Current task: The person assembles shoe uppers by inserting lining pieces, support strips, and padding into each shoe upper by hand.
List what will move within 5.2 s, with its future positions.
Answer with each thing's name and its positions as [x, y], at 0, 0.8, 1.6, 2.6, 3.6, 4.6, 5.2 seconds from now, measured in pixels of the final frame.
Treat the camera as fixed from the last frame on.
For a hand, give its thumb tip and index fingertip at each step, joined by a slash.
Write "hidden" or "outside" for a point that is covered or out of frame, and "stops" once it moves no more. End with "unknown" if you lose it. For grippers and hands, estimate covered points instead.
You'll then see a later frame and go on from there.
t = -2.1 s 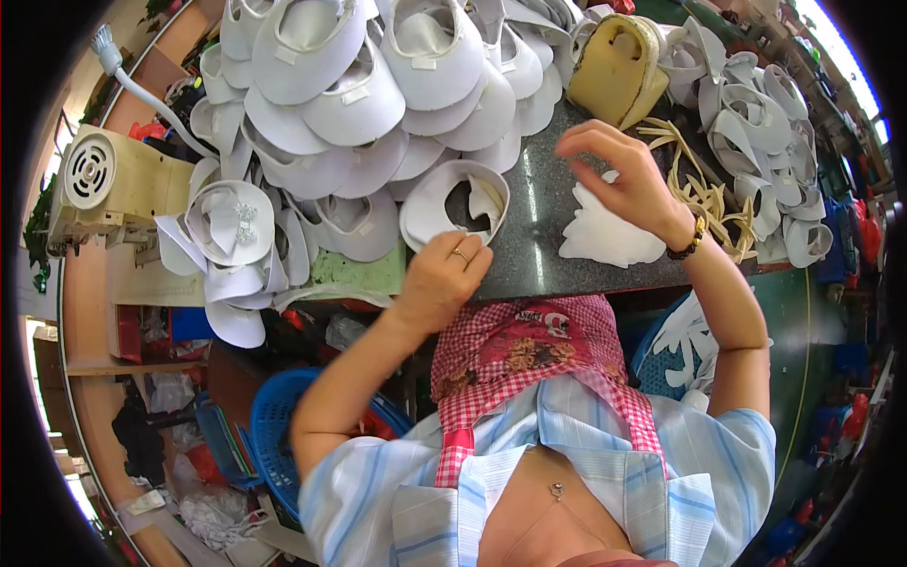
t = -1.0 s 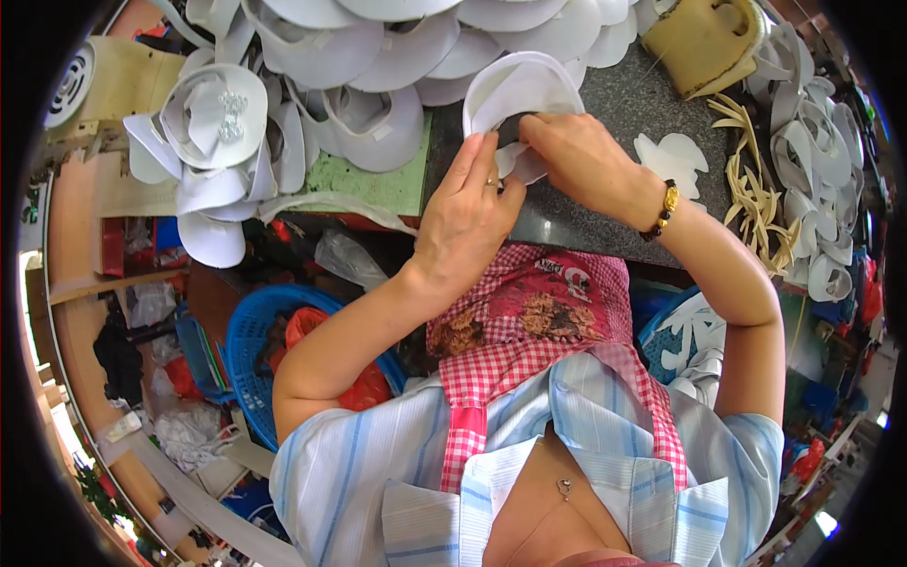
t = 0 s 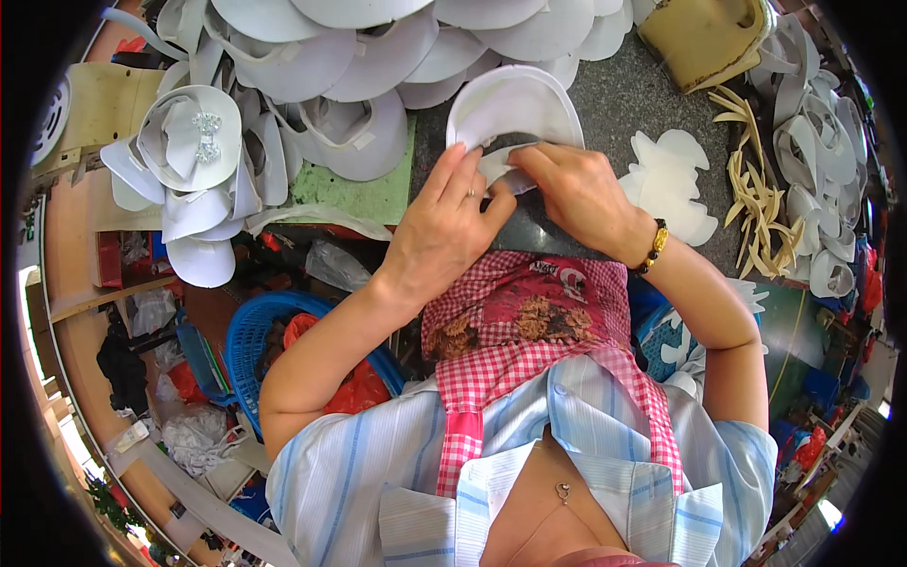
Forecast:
white shoe upper with bow: [514, 125] [498, 148] [496, 123] [539, 168] [579, 186] [597, 170] [688, 209]
left hand: [479, 208]/[487, 179] [471, 213]/[472, 181] [507, 200]/[518, 191] [515, 185]/[541, 170] [532, 168]/[549, 149] [571, 181]/[575, 182] [615, 232]/[613, 233]
right hand: [543, 182]/[529, 166] [535, 215]/[517, 185] [590, 205]/[594, 168] [558, 235]/[579, 233] [594, 213]/[585, 209] [614, 215]/[605, 194] [689, 269]/[663, 276]

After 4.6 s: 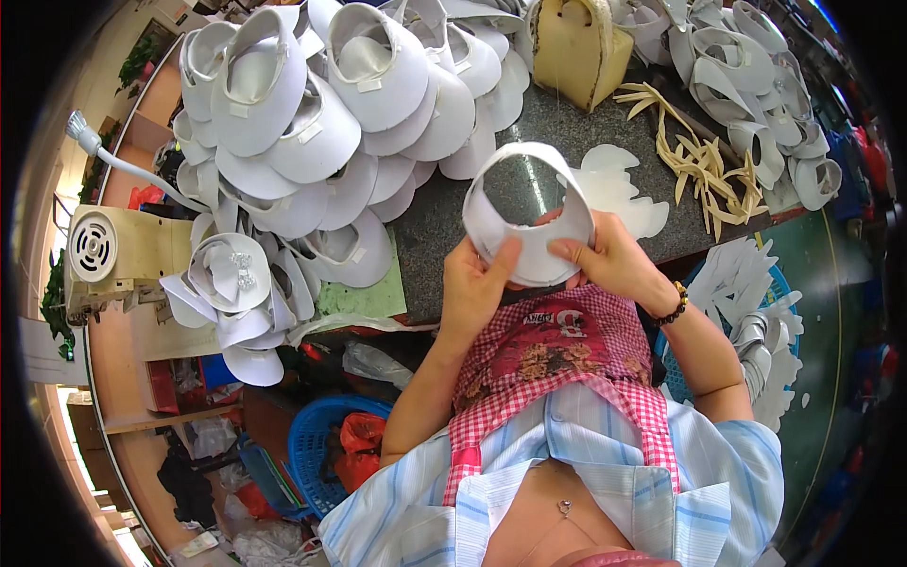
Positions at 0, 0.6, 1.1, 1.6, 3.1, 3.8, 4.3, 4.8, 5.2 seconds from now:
white shoe upper with bow: [527, 215] [620, 207] [696, 460] [705, 443] hidden hidden hidden hidden hidden
white shoe upper with bow: [259, 82] [259, 82] [259, 82] [259, 82] [483, 220] [512, 189] [506, 204] stops
translucent white toe padding piece: hidden hidden hidden hidden [616, 216] [641, 212] [606, 187] [621, 192] [512, 239]
left hand: [508, 233]/[517, 232] [559, 257]/[570, 259] [548, 228]/[551, 230] [558, 247]/[561, 230] [504, 213]/[472, 201] [559, 223]/[551, 195] [630, 264]/[628, 232] [528, 286]/[509, 250] [477, 225]/[466, 213]
right hand: [554, 243]/[545, 231] [643, 256]/[629, 274] [693, 479]/[689, 482] [734, 441]/[744, 436] [620, 201]/[621, 191] [628, 189]/[644, 191] [599, 131]/[586, 127] [636, 176]/[635, 174] [548, 215]/[557, 220]

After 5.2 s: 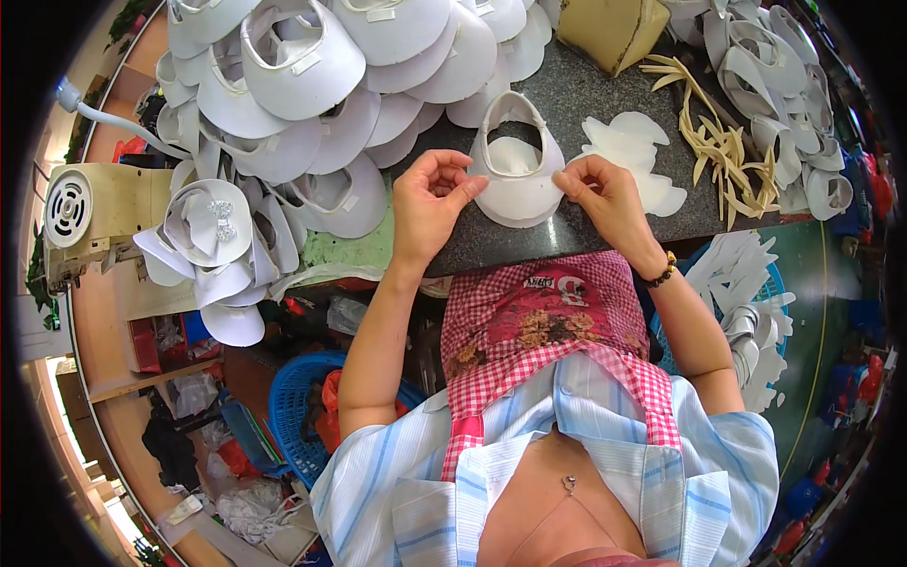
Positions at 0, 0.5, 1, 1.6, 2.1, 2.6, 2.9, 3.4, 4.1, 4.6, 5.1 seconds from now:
white shoe upper with bow: [517, 160] [516, 160] [488, 173] [495, 197] [479, 196] [514, 225] [501, 220] [503, 224] [519, 221] [446, 198] [505, 219]
translucent white toe padding piece: [519, 197] [520, 199] [517, 220] [507, 153] [472, 145] [517, 165] [484, 155] [515, 159] [546, 182] hidden hidden
left hand: [482, 179]/[471, 165] [487, 187]/[478, 170] [425, 188]/[417, 159] [482, 253]/[443, 206] [493, 257]/[469, 215] [502, 288]/[507, 242] [505, 294]/[496, 207] [472, 308]/[492, 217] [476, 281]/[492, 205] [334, 234]/[383, 166] [422, 213]/[456, 163]
right hand: [560, 177]/[567, 182] [557, 183]/[564, 166] [495, 191]/[496, 182] [504, 258]/[492, 244] [537, 225]/[530, 212] [573, 292]/[571, 278] [561, 251]/[557, 245] [533, 259]/[541, 203] [551, 277]/[546, 247] [611, 214]/[603, 211] [575, 261]/[581, 250]

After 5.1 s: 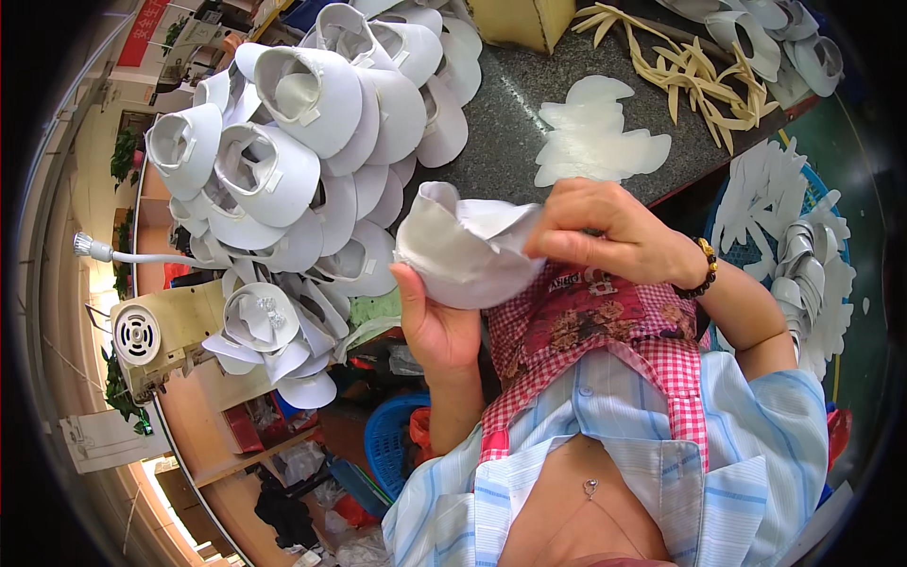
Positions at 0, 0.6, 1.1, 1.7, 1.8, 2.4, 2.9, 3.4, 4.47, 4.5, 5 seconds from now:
white shoe upper with bow: [468, 248] [502, 248] [432, 232] [444, 224] [445, 223] [443, 229] [442, 233] [461, 208] [498, 180] [501, 184] [517, 247]
white heel support strip: hidden hidden [701, 285] [701, 285] [701, 285] [702, 281] [705, 288] [745, 210] [475, 160] [485, 172] [521, 258]
left hand: [395, 271]/[420, 212] [434, 268]/[456, 215] [407, 254]/[397, 230] [427, 243]/[417, 218] [430, 243]/[419, 217] unknown
right hand: [546, 262]/[551, 249] [556, 273]/[559, 261] [741, 285]/[740, 278] [705, 296]/[707, 265] [705, 294]/[707, 264] [707, 292]/[712, 277] [713, 297]/[717, 277] [743, 264]/[737, 261] [536, 212]/[562, 208] [542, 215]/[570, 206] [536, 231]/[546, 212]

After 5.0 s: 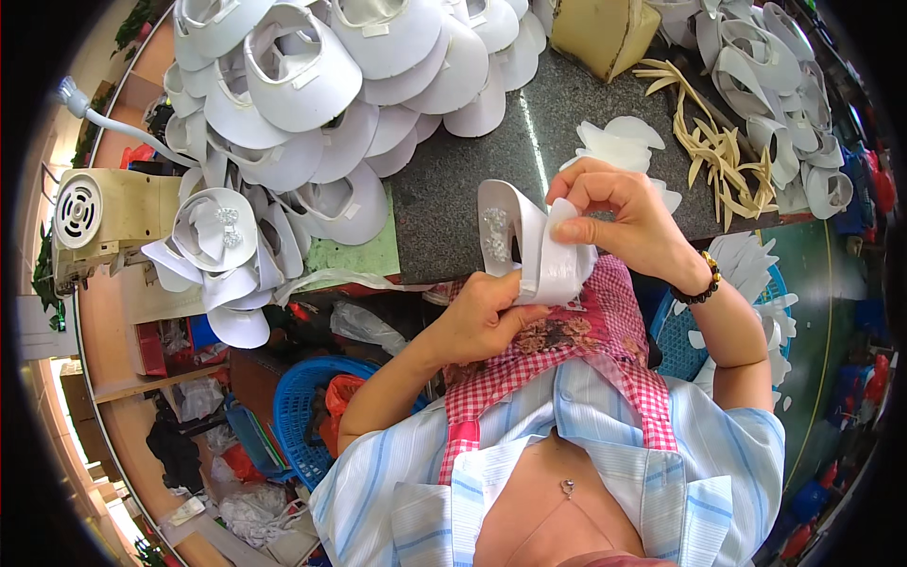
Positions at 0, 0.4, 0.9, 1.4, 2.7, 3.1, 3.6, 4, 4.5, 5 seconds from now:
white shoe upper with bow: [531, 244] [549, 267] [554, 322] [548, 322] [506, 164] [510, 197] [527, 312] [483, 234] [472, 264] [510, 262]
white heel support strip: [560, 255] [581, 293] [552, 333] [550, 326] [503, 188] [478, 210] [512, 308] [474, 248] [466, 279] [486, 275]
left hand: [543, 311]/[552, 285] [544, 346]/[556, 322] [539, 350]/[543, 336] [541, 330]/[543, 323] [456, 177]/[407, 130] [425, 173]/[448, 138] [470, 327]/[498, 295] [489, 266]/[491, 213] [413, 242]/[454, 224] [510, 293]/[525, 271]
right hand: [561, 235]/[574, 222] [582, 287]/[577, 226] [565, 332]/[566, 318] [565, 321]/[571, 309] [600, 162]/[550, 151] [599, 161]/[575, 159] [574, 264]/[575, 260] [541, 257]/[548, 235] [521, 265]/[532, 253] [529, 216]/[512, 135]

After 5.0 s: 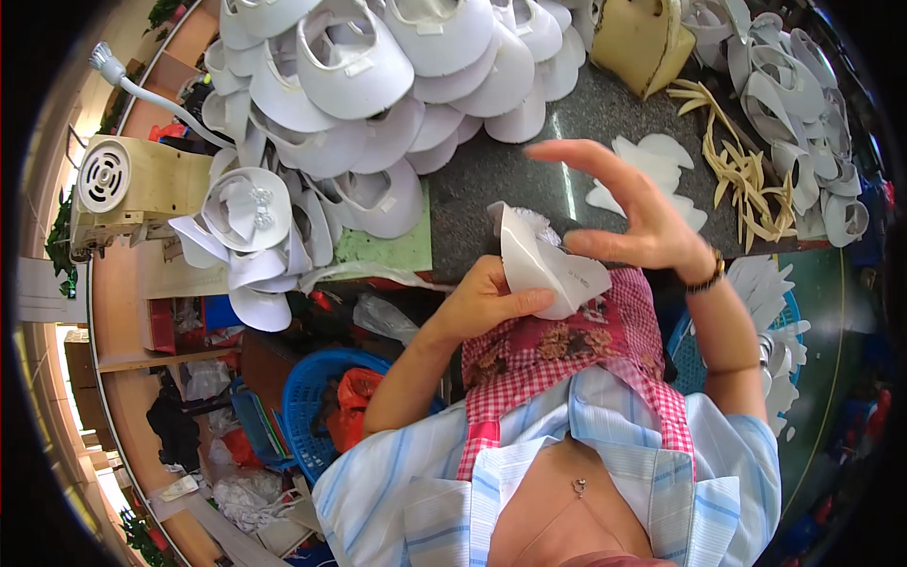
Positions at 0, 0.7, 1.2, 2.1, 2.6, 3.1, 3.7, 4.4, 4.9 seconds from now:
white shoe upper with bow: [546, 262] [549, 302] [557, 220] [513, 223] [520, 230] [539, 219] [538, 225] [518, 231] [517, 224]
white heel support strip: [527, 269] [534, 292] hidden hidden hidden hidden hidden hidden hidden
left hand: [544, 291]/[559, 272] [529, 327]/[540, 308] [533, 277]/[541, 229] [496, 275]/[501, 268] [509, 266]/[510, 261] [520, 280]/[524, 260] [513, 289]/[520, 265] [493, 270]/[500, 251] [485, 256]/[497, 227]
right hand: [571, 217]/[559, 139] [557, 303]/[545, 274] [613, 224]/[587, 212] [564, 275]/[550, 242] [544, 266]/[547, 260] [552, 263]/[558, 252] [569, 255]/[565, 241] [557, 267]/[551, 254] [549, 267]/[550, 259]

